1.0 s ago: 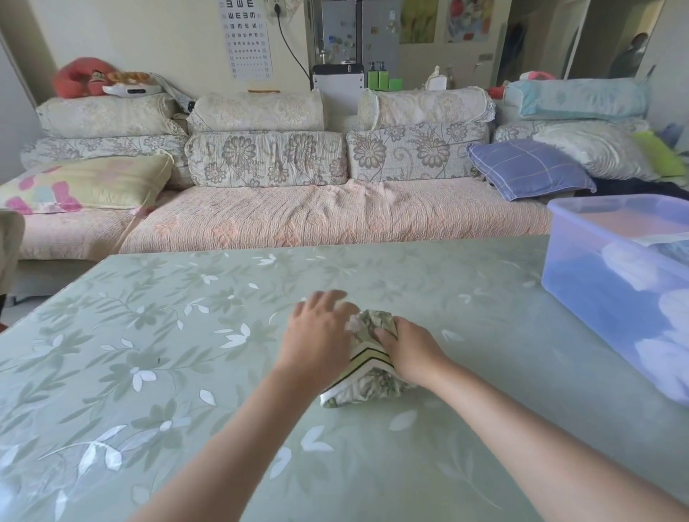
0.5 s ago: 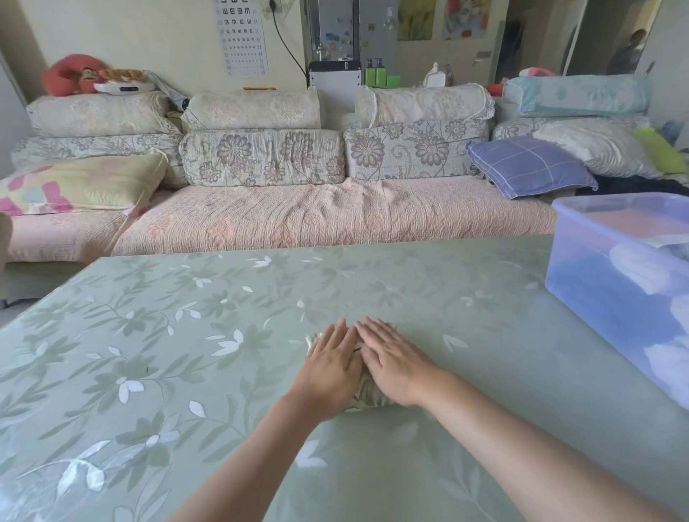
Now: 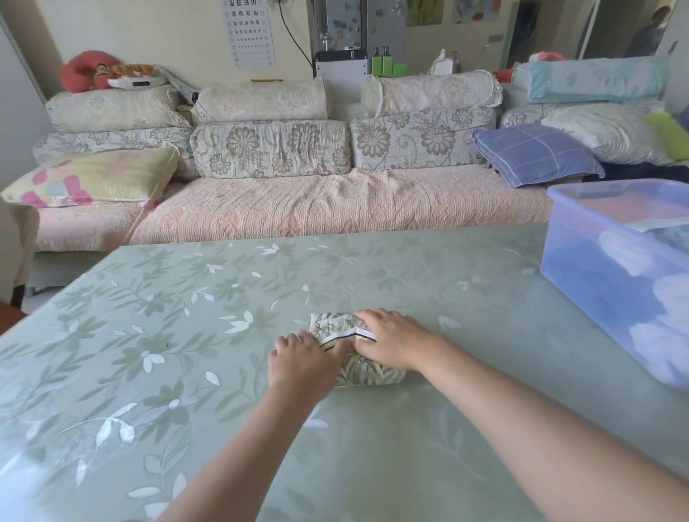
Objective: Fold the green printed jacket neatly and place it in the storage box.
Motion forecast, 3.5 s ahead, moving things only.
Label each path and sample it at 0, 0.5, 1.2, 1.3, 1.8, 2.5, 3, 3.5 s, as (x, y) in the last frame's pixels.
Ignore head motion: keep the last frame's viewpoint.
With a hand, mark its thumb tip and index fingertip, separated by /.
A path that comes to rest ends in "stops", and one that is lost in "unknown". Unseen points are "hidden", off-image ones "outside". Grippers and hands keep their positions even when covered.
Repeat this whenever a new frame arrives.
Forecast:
folded green printed jacket: (356, 351) (364, 371) (413, 381) (424, 362) (505, 312) (678, 179) (639, 206) (635, 217)
left hand: (347, 341)/(314, 339) (365, 360)/(324, 350) (395, 372)/(402, 347) (400, 361)/(409, 325) (480, 312)/(506, 278) (675, 159)/(654, 162) (611, 180)/(599, 188) (615, 204)/(606, 209)
right hand: (351, 340)/(356, 311) (357, 369)/(393, 343) (416, 385)/(409, 347) (426, 367)/(419, 333) (528, 335)/(518, 297) outside/(673, 137) (655, 178)/(624, 184) (644, 196)/(624, 199)

